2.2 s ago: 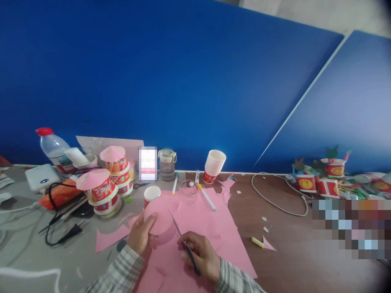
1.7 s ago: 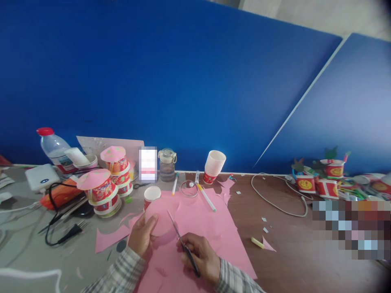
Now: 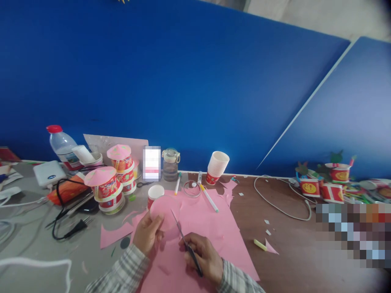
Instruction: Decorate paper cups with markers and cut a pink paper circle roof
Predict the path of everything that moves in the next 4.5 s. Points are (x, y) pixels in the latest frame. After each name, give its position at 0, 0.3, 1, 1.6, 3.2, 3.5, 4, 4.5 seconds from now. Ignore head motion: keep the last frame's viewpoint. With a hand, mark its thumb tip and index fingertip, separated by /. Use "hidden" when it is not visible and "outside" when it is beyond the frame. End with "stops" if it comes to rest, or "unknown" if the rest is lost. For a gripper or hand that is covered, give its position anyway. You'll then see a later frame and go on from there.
black-handled scissors: (186, 243) (186, 244) (185, 244) (184, 246) (197, 222) (188, 242) (188, 248) (182, 250)
pink paper circle: (164, 215) (164, 215) (164, 214) (164, 215) (178, 228) (165, 218) (160, 214) hidden
left hand: (163, 214)/(161, 217) (164, 214)/(161, 217) (163, 213)/(160, 217) (163, 214)/(160, 219) (178, 229)/(179, 221) (165, 216)/(164, 215) (160, 212)/(159, 212) unknown
right hand: (185, 257)/(181, 250) (185, 258)/(180, 250) (183, 258)/(180, 251) (182, 259)/(179, 252) (186, 235)/(192, 217) (184, 254)/(182, 241) (184, 260)/(180, 248) (181, 266)/(179, 256)

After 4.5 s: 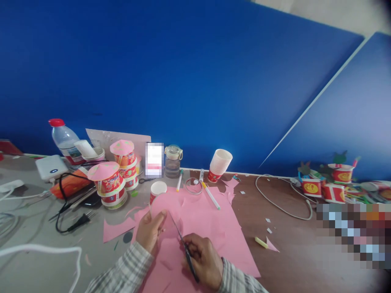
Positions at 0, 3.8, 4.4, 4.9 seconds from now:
black-handled scissors: (185, 246) (184, 244) (190, 244) (198, 211)
right hand: (183, 261)/(181, 251) (181, 259)/(180, 251) (188, 257)/(184, 247) (197, 227)/(198, 210)

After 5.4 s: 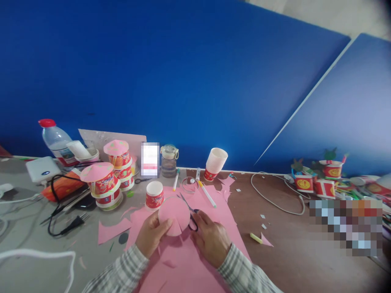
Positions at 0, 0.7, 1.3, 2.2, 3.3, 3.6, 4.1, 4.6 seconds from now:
pink paper circle: (173, 216) (177, 229) (183, 227) (182, 228) (188, 233) (187, 240) (188, 235) (189, 230)
left hand: (172, 220)/(170, 220) (183, 229)/(182, 224) (184, 234)/(184, 232) (180, 235)/(179, 234) (176, 231)/(179, 232) (174, 239)/(179, 234) (176, 232)/(177, 233) (175, 229)/(173, 216)
right hand: (192, 231)/(190, 213) (184, 229)/(186, 232) (184, 232)/(187, 218) (188, 236)/(187, 218) unknown

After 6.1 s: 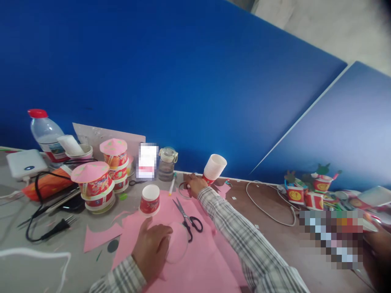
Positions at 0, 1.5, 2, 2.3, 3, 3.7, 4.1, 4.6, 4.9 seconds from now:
pink paper circle: (173, 243) (177, 253) (178, 255) (179, 257) (176, 253) stops
small white round cap: hidden (182, 260) (183, 262) (188, 252) (191, 241) (193, 239) (192, 240) (193, 237) (190, 240)
left hand: (166, 237)/(174, 234) (174, 260)/(186, 244) unknown
right hand: (184, 178)/(184, 175) (183, 261)/(179, 262) (184, 263)/(179, 264) (190, 253)/(183, 251) (192, 242)/(189, 240) (194, 241)/(190, 238) (193, 241)/(190, 238) (194, 241)/(191, 236) (191, 242)/(188, 236)

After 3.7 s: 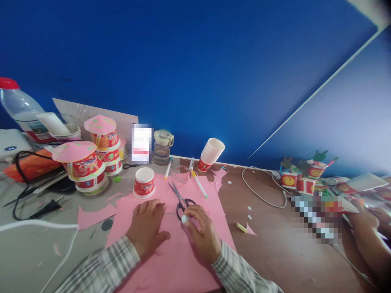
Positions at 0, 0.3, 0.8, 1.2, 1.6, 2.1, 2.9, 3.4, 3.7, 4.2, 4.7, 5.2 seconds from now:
pink paper circle: (169, 230) (169, 229) (169, 230) (169, 231) (170, 227) (170, 234) (168, 235) (167, 239) stops
small white round cap: (185, 219) (184, 220) (185, 217) (182, 220) (183, 219) (195, 208) (181, 224) (175, 226) (178, 225) (178, 224) (172, 238) (180, 228)
left hand: (169, 237)/(169, 207) (165, 227)/(164, 222) (170, 234)/(168, 218) (172, 238)/(167, 222) (167, 227)/(165, 227) (176, 248)/(180, 241) (164, 249)/(167, 220) (162, 258)/(168, 239) (165, 247)/(170, 220) (162, 248)/(172, 220) (162, 257)/(173, 216) (163, 259)/(174, 217)
right hand: (187, 221)/(183, 218) (186, 221)/(183, 218) (187, 221)/(184, 216) (184, 222)/(181, 216) (185, 220)/(182, 216) (196, 210)/(195, 204) (183, 226)/(179, 220) (178, 228)/(172, 223) (180, 227)/(175, 221) (181, 226)/(176, 220) (173, 240)/(167, 238) (180, 230)/(177, 229)

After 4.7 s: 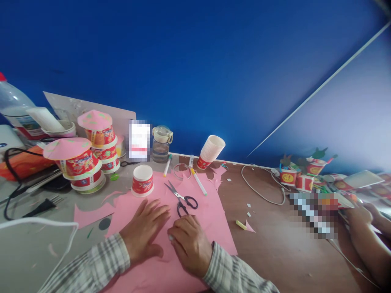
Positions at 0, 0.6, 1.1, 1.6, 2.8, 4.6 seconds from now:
small white round cap: (171, 237) (179, 226) (172, 236) (184, 219) (182, 221) (182, 225)
right hand: (172, 238)/(167, 237) (179, 229)/(176, 227) (173, 236)/(171, 236) (185, 222)/(181, 217) (183, 221)/(181, 217) (184, 225)/(179, 220)

